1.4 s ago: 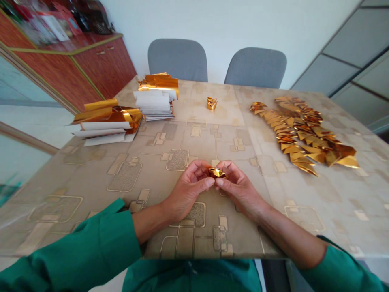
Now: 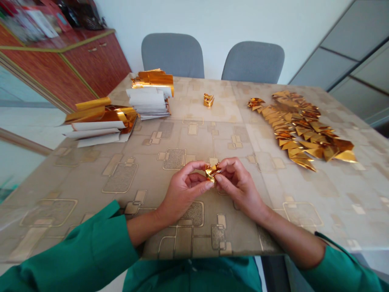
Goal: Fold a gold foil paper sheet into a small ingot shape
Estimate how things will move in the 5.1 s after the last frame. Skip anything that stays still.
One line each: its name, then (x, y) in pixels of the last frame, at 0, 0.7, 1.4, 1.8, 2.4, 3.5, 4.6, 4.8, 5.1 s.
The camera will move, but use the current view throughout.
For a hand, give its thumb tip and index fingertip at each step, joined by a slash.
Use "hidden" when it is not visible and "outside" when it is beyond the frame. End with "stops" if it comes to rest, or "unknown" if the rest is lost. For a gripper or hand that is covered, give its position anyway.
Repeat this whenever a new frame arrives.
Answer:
gold foil paper ingot: (212, 172) (212, 171) (212, 173) (211, 173) (216, 179) (208, 180) (210, 183) (210, 185) (210, 187)
left hand: (214, 183)/(208, 168) (213, 182)/(210, 166) (213, 183)/(211, 167) (213, 181)/(205, 173) (211, 178)/(209, 183) (209, 177)/(209, 171) (210, 179)/(213, 171) (212, 180)/(214, 175) (210, 179)/(215, 174)
right hand: (216, 176)/(220, 171) (217, 177)/(221, 179) (214, 181)/(219, 184) (215, 181)/(218, 181) (220, 182)/(219, 172) (213, 184)/(215, 184) (215, 179)/(215, 183) (215, 182)/(215, 187) (216, 185)/(216, 187)

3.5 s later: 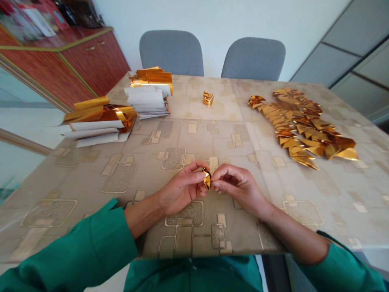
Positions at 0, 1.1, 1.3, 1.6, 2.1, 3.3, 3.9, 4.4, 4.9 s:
left hand: (208, 176)/(208, 171) (210, 178)/(213, 170) (211, 179)/(214, 175) (209, 178)/(215, 173) (210, 184)/(216, 177) (208, 186)/(214, 172) (208, 182)/(212, 175) (210, 182)/(213, 175) (210, 188)/(213, 177)
right hand: (213, 183)/(214, 184) (215, 178)/(215, 182) (214, 182)/(215, 186) (216, 184)/(215, 186) (214, 184)/(217, 189) (217, 183)/(221, 194) (214, 183)/(223, 198) (214, 182)/(224, 198) (212, 184)/(219, 194)

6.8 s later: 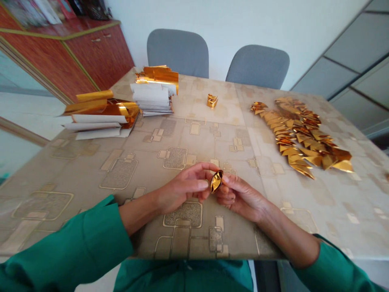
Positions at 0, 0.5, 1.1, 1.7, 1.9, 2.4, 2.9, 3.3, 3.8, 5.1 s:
gold foil paper ingot: (216, 181) (211, 186) (209, 187) (210, 186) (209, 186) (209, 185) (216, 182) (215, 186) (209, 188) (211, 176)
left hand: (210, 186)/(219, 172) (212, 190)/(217, 177) (211, 187)/(215, 179) (215, 183)/(216, 178) (214, 181)/(216, 178) (215, 180)/(215, 177) (213, 185)/(218, 173) (212, 181)/(217, 175) (212, 187)/(216, 179) (210, 173)/(208, 169)
right hand: (222, 177)/(223, 186) (217, 179)/(224, 191) (215, 183)/(216, 188) (216, 180)/(222, 191) (217, 180)/(221, 190) (216, 180)/(219, 189) (221, 178)/(217, 180) (219, 180)/(214, 180) (214, 181)/(213, 184) (215, 179)/(216, 176)

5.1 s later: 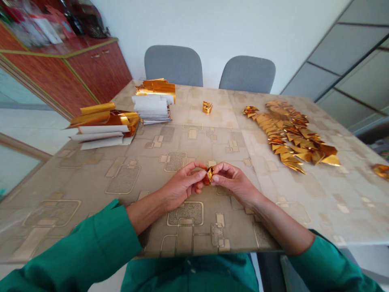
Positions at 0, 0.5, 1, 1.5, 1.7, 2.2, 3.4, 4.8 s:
gold foil paper ingot: (209, 175) (211, 177) (213, 178) (212, 179) (213, 180) (209, 182) (212, 174) (212, 158)
left hand: (208, 173)/(207, 170) (210, 175)/(207, 172) (210, 178)/(209, 172) (208, 178)/(208, 172) (210, 178)/(209, 174) (210, 182)/(208, 177) (209, 181)/(210, 171) (206, 177)/(207, 156)
right hand: (213, 178)/(214, 175) (215, 180)/(217, 176) (219, 177)/(218, 180) (216, 182)/(214, 173) (217, 182)/(216, 173) (214, 182)/(215, 176) (217, 177)/(218, 172) (214, 161)/(212, 155)

